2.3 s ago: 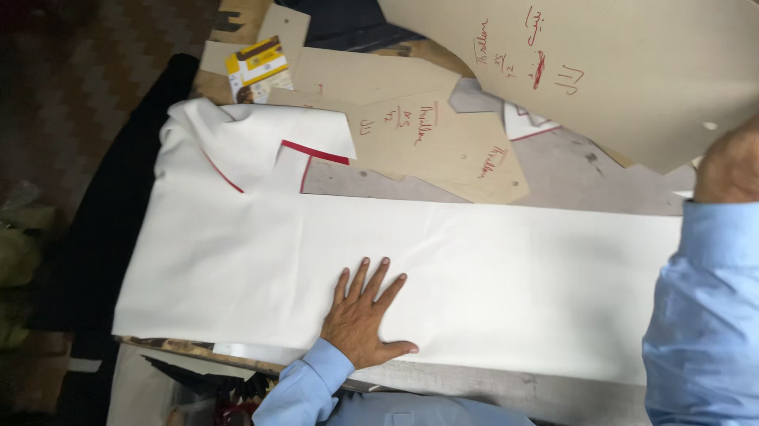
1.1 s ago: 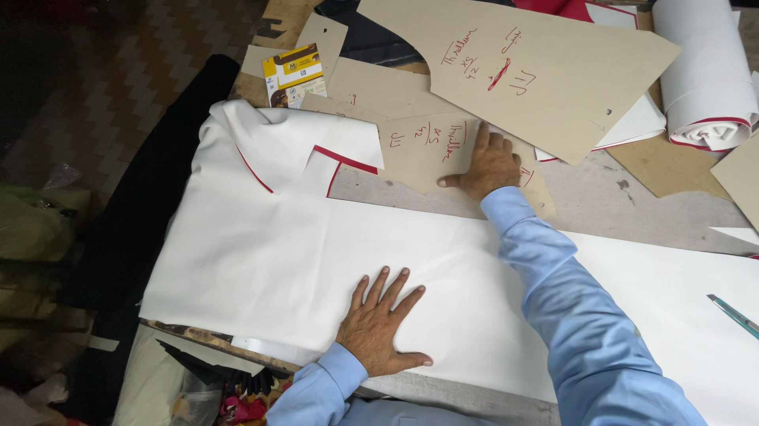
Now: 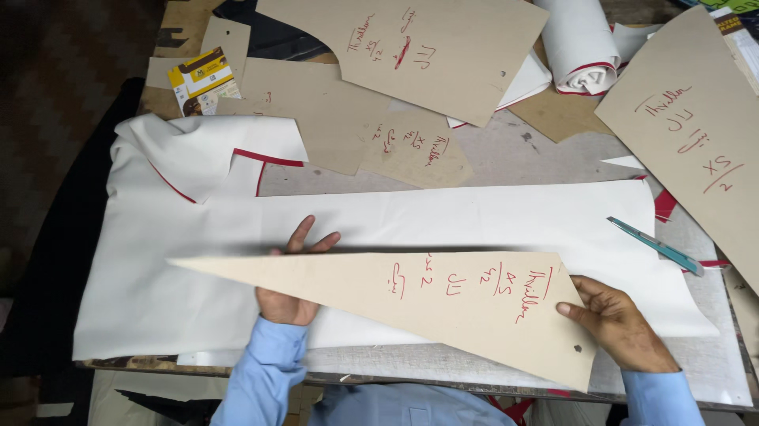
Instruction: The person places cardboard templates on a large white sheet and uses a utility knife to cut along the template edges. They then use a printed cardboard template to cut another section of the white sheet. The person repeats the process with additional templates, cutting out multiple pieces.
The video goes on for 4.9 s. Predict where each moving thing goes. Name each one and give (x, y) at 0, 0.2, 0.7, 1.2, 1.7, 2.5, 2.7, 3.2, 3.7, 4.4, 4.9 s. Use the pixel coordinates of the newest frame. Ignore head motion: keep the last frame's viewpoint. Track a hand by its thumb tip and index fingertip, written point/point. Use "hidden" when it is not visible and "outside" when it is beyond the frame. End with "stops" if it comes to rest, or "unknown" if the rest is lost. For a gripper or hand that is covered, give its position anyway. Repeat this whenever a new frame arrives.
long tapered cardboard template: (427, 298) (457, 263) (460, 241) (485, 231) (503, 221) (511, 212) (512, 210) (509, 208) (515, 207) (515, 211) (507, 214)
teal utility knife: (656, 245) (656, 245) (650, 230) (678, 204) stops
left hand: (265, 251)/(316, 221) (244, 242)/(292, 221) (311, 221)/(289, 197) (331, 227)/(328, 210) (341, 208)/(344, 198) (342, 203)/(344, 195) (342, 201)/(344, 195) (343, 199)/(344, 194) (343, 197)/(345, 194) (337, 202)/(340, 193) (333, 204)/(333, 196)
right hand: (558, 305)/(550, 280) (567, 278)/(565, 247) (662, 241)/(666, 229) (576, 301)/(606, 262) (599, 286)/(629, 255) (623, 271)/(638, 250) (642, 261)/(690, 245) (620, 228)/(656, 211) (626, 231)/(644, 225) (595, 278)/(626, 251) (603, 285)/(617, 265)

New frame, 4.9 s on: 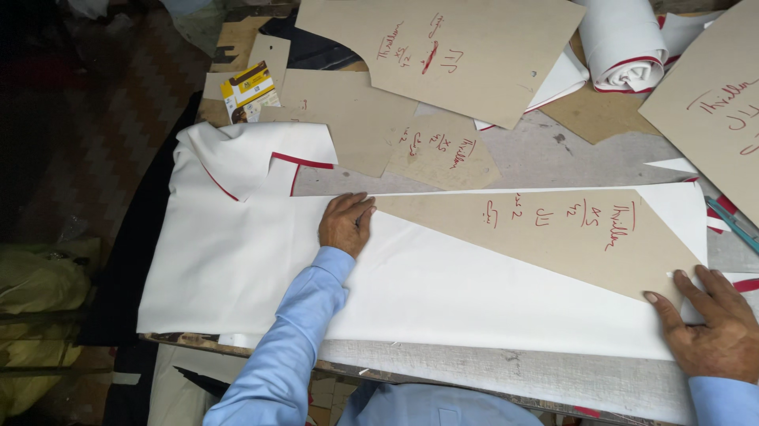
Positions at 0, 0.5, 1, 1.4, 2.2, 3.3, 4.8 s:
long tapered cardboard template: (546, 231) (548, 228) (545, 223) (540, 221) (531, 215) (538, 218) (528, 211)
teal utility knife: (733, 225) (733, 225) (733, 225) (733, 225) (749, 233) outside (651, 202)
left hand: (373, 209)/(373, 201) (378, 207)/(375, 199) (384, 203)/(381, 196) (387, 201)/(382, 195) (635, 284)/(644, 219) (644, 284)/(644, 206) (643, 285)/(627, 191)
right hand: (652, 315)/(670, 295) (659, 299)/(687, 285) (669, 286)/(681, 269) (667, 284)/(677, 269) outside outside (652, 204)/(649, 177)

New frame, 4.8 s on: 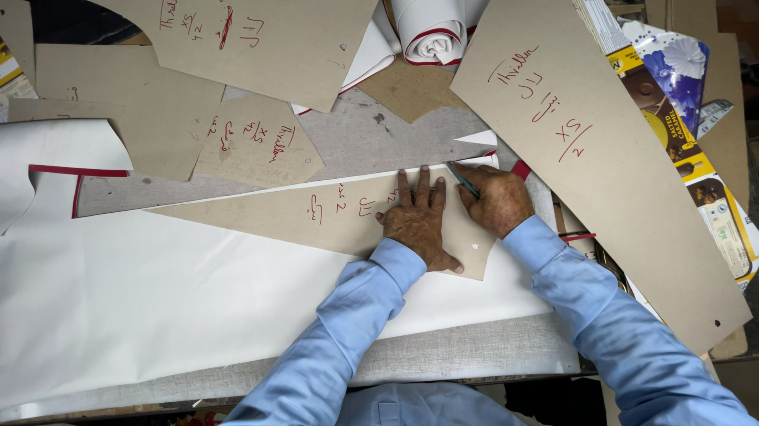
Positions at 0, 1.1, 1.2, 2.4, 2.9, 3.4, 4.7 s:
long tapered cardboard template: (350, 215) (348, 220) (348, 220) (348, 219) (322, 217) (315, 217) (321, 211)
teal utility knife: (466, 183) (485, 215) (491, 221) (560, 232) (485, 249) (483, 247) (473, 302)
white triangular offcut with red edge: hidden hidden hidden (570, 173) (554, 171) stops
left hand: (458, 275)/(440, 180) (458, 273)/(440, 178) (458, 273)/(439, 177) (456, 272)/(467, 202) (446, 268)/(475, 221) stops
right hand: (461, 190)/(456, 164) (481, 217)/(470, 198) (487, 223)/(476, 204) (546, 236)/(550, 221) (476, 255)/(496, 237) (476, 255)/(490, 235) (465, 308)/(473, 283)

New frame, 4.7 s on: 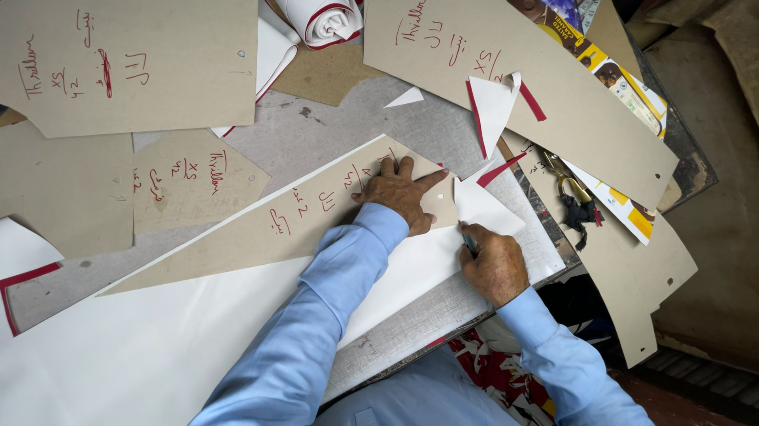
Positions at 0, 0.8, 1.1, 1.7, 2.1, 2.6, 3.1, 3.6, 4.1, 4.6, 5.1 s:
long tapered cardboard template: (302, 218) (325, 219) (326, 224) (315, 222) (312, 219) (311, 217) (311, 218) (309, 224) (294, 228) (274, 218) (269, 234)
teal utility knife: (470, 243) (462, 222) (449, 230) (440, 227) (441, 225) (439, 224) (441, 224) (434, 227) (187, 231) (139, 205) (70, 303)
left hand: (431, 225)/(443, 173) (427, 230)/(420, 179) (290, 269)/(277, 253) (181, 294)/(156, 284) (185, 291)/(156, 284) (181, 292)/(152, 282) (187, 288)/(151, 285) (184, 290)/(126, 294) (170, 292)/(107, 299) (164, 292)/(77, 313) (157, 297)/(71, 314)
right hand: (465, 252)/(463, 228) (455, 223)/(458, 205) (441, 226)/(446, 218) (434, 222)/(437, 211) (432, 220)/(436, 209) (431, 222)/(434, 208) (432, 222)/(433, 208) (424, 225)/(429, 212) (189, 246)/(177, 221) (152, 214)/(134, 202) (75, 302)/(66, 301)

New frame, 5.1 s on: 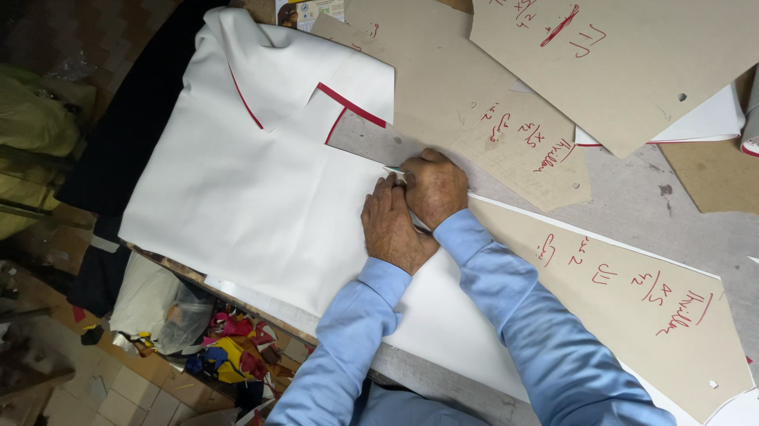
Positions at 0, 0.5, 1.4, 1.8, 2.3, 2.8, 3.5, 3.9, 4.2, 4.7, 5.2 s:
long tapered cardboard template: (587, 282) (607, 292) (586, 287) (604, 294) (604, 291) (608, 287) (612, 293) (616, 297) (612, 299) (616, 295) (601, 279)
teal utility knife: (406, 174) (473, 197) (720, 283) outside (718, 419) (713, 417) outside outside outside outside outside
left hand: (449, 225)/(399, 181) (459, 231)/(406, 186) (458, 233)/(403, 187) (464, 232)/(406, 180) (467, 232)/(408, 184) (467, 231)/(407, 181) (473, 232)/(417, 186) (478, 233)/(420, 185) (471, 231)/(414, 186) (476, 233)/(421, 187) (478, 229)/(420, 180)
right hand: (407, 176)/(405, 171) (492, 210)/(483, 203) (733, 297)/(733, 292) outside (693, 424)/(696, 395) (691, 394)/(737, 397) (699, 406)/(754, 400) (705, 410)/outside (695, 404)/(750, 398) (703, 412)/outside outside

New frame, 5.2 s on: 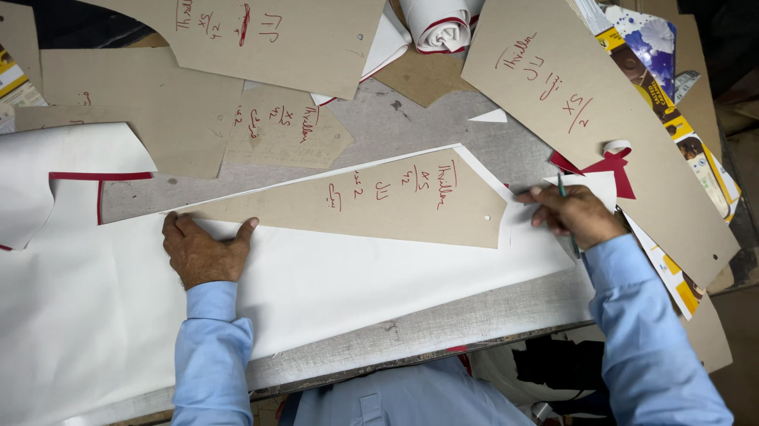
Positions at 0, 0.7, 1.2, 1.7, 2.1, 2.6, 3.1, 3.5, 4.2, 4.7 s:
teal utility knife: (568, 219) (560, 214) (564, 212) (563, 213) (561, 215) (505, 241) (498, 245) stops
right hand: (533, 190)/(522, 198) (529, 182)/(512, 212) (532, 179)/(515, 210) (535, 179)/(517, 210) (511, 186)/(500, 205) (491, 258)/(486, 242) (479, 251)/(493, 224) stops

